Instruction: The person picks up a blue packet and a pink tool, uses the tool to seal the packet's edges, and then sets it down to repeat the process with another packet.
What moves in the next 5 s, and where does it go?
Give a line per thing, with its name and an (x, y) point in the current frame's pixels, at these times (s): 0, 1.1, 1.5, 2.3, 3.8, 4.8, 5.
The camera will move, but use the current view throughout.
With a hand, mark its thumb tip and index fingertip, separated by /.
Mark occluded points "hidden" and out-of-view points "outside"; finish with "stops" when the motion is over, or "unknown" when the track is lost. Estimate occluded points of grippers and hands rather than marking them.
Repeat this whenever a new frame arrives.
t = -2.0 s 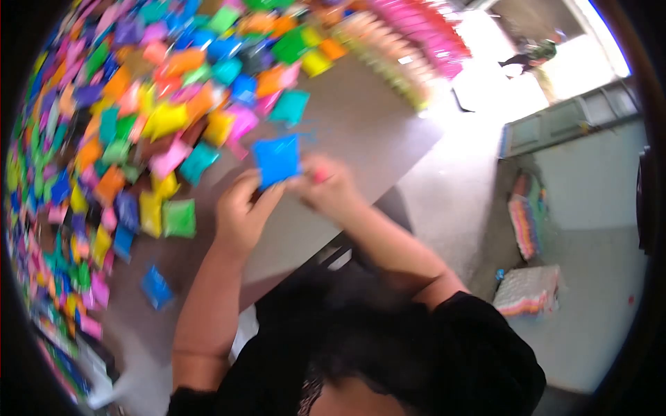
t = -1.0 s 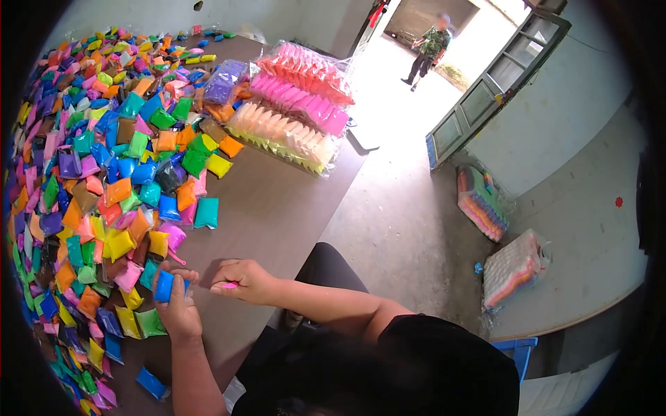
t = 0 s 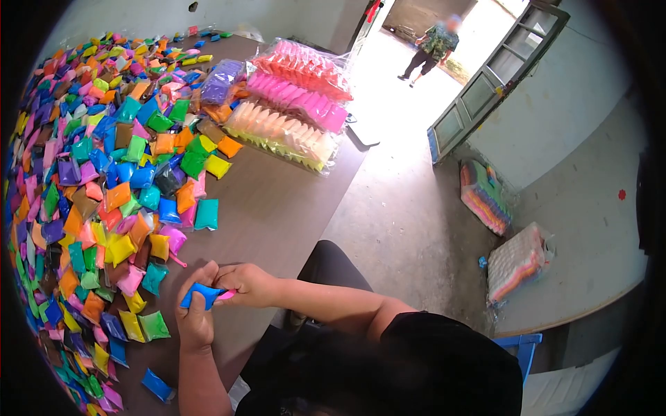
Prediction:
blue clay packet: (202, 295) (228, 289) (227, 286) (215, 285) (212, 271) (211, 275) (211, 281)
pink plastic tool: (226, 295) (246, 258) (261, 252) (225, 276) (205, 257) (215, 243) (215, 266)
left hand: (199, 296)/(199, 270) (237, 302)/(220, 265) (244, 302)/(214, 264) (240, 312)/(230, 289) (231, 307)/(222, 284) (231, 306)/(222, 284) (226, 305)/(219, 293)
right hand: (221, 306)/(217, 294) (229, 257)/(226, 247) (255, 261)/(255, 256) (236, 277)/(233, 272) (217, 252)/(211, 248) (226, 245)/(222, 239) (222, 266)/(219, 261)

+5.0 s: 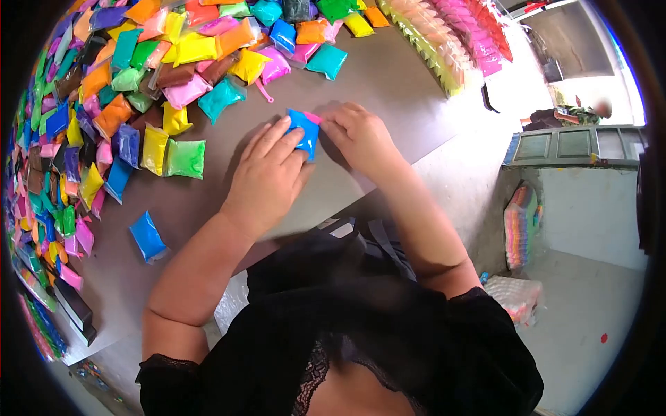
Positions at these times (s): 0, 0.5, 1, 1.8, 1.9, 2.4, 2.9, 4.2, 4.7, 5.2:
blue clay packet: (302, 133) (311, 145) (310, 143) (315, 130) (313, 133) (314, 131) (312, 132) (302, 127) (302, 130) (299, 133)
pink plastic tool: (314, 119) (327, 136) (312, 119) (320, 138) (328, 135) (333, 108) (308, 121) (335, 99) (305, 115) (332, 101)
left hand: (303, 170)/(304, 152) (310, 182)/(319, 158) (309, 180)/(318, 157) (307, 180)/(315, 151) (309, 184)/(319, 154) (317, 195)/(318, 157) (318, 193)/(317, 156) (308, 179)/(312, 141) (300, 170)/(305, 139) (302, 172)/(302, 134)
right hand: (325, 123)/(322, 116) (346, 141)/(345, 133) (325, 132)/(321, 125) (339, 145)/(335, 138) (344, 142)/(343, 136) (343, 119)/(346, 116) (326, 124)/(324, 117) (336, 115)/(337, 113) (320, 124)/(321, 117) (345, 111)/(343, 105)

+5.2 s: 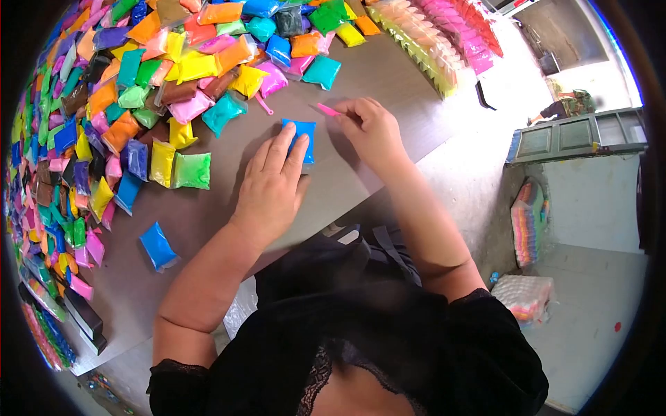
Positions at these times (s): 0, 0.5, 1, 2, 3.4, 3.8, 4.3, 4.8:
blue clay packet: (299, 141) (299, 140) (300, 136) (300, 140) (294, 160) (298, 139) (281, 159) (289, 173)
pink plastic tool: (328, 110) (318, 120) (317, 128) (306, 139) (321, 134) (333, 118) (324, 117) (324, 132)
left hand: (303, 179)/(301, 142) (308, 182)/(308, 147) (304, 179)/(307, 151) (313, 191)/(318, 160) (291, 153)/(296, 141) (264, 131)/(285, 116) (298, 161)/(291, 126) (273, 139)/(301, 138)
right hand: (341, 119)/(339, 113) (333, 130)/(332, 123) (321, 140)/(323, 131) (323, 142)/(324, 137) (313, 151)/(316, 154) (318, 140)/(317, 145) (314, 133)/(312, 132) (308, 148)/(309, 154)

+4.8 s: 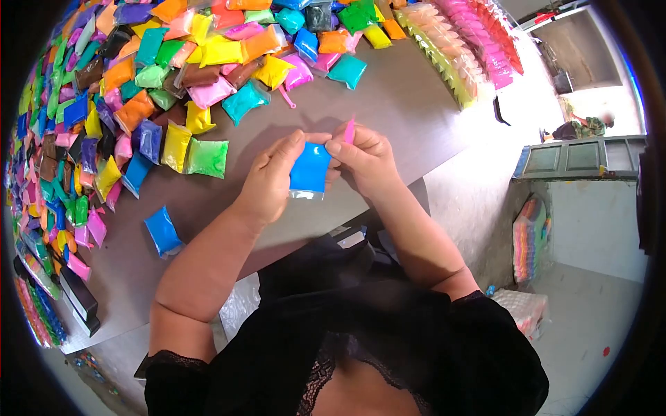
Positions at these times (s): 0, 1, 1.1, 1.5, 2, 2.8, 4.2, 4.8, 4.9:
blue clay packet: (309, 170) (319, 159) (317, 149) (324, 153) (327, 153) hidden hidden (136, 237) (136, 237)
blue clay packet: (136, 174) (136, 174) (136, 174) (136, 174) (136, 174) (136, 174) (161, 168) (325, 141) (319, 141)
pink plastic tool: (349, 132) (336, 130) (348, 123) (353, 133) (358, 127) (386, 112) (363, 122) (356, 124) (352, 126)
left hand: (298, 134)/(324, 136) (330, 167)/(323, 126) (327, 161)/(322, 127) (316, 152)/(321, 146) (313, 145)/(321, 135) (315, 182)/(325, 146) (161, 188)/(147, 163) (341, 163)/(338, 128) (333, 164)/(333, 135)
right hand: (331, 147)/(331, 152) (325, 151)/(321, 152) (331, 145)/(326, 145) (335, 148)/(335, 142) (344, 142)/(343, 139) (370, 119)/(355, 122) (352, 131)/(343, 135) (343, 139)/(338, 135) (336, 142)/(330, 138)

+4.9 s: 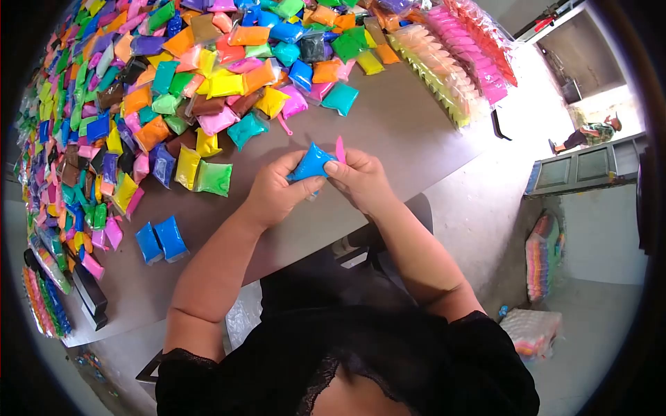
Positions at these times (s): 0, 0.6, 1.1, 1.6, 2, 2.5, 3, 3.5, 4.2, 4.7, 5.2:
blue clay packet: (311, 164) (312, 164) (298, 157) (310, 172) (315, 172) (313, 175) (311, 174) (311, 170) (308, 179) (311, 184) (321, 183)
pink plastic tool: (340, 150) (342, 151) (333, 152) (351, 145) (347, 150) (322, 172) (320, 172) (311, 165) (343, 164) (333, 162) (321, 175)
left hand: (321, 185)/(322, 158) (294, 154)/(300, 152) (299, 158)/(311, 140) (316, 180)/(319, 154) (318, 194)/(322, 168) (312, 204)/(320, 179) (309, 207)/(317, 180) (310, 208)/(318, 180) (300, 188)/(301, 156) (307, 198)/(308, 173) (309, 209)/(317, 184)
right hand: (325, 165)/(321, 162) (326, 157)/(323, 151) (321, 163)/(314, 161) (357, 153)/(358, 151) (354, 162)/(356, 157) (337, 178)/(339, 170) (334, 179)/(335, 176) (328, 170)/(330, 167) (327, 184)/(325, 171) (325, 176)/(327, 175) (335, 180)/(337, 175)

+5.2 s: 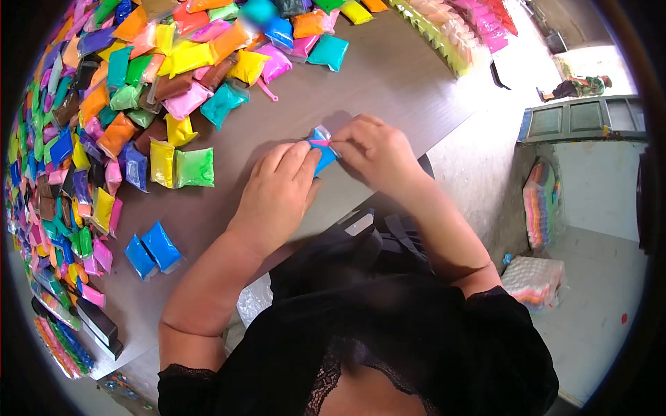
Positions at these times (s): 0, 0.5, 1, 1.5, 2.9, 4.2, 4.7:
pink plastic tool: (321, 142) (324, 125) (344, 125) (321, 130) (345, 129) (378, 91) (382, 95)
left hand: (312, 184)/(318, 155) (311, 184)/(315, 153) (319, 191)/(328, 152) (319, 189)/(325, 152) (292, 155)/(311, 137) (333, 158)/(323, 105) (336, 171)/(324, 116)
right hand: (339, 147)/(339, 141) (339, 132)/(345, 130) (359, 133)/(359, 127) (339, 134)/(339, 129) (336, 153)/(334, 146) (394, 103)/(386, 93) (395, 107)/(389, 99)

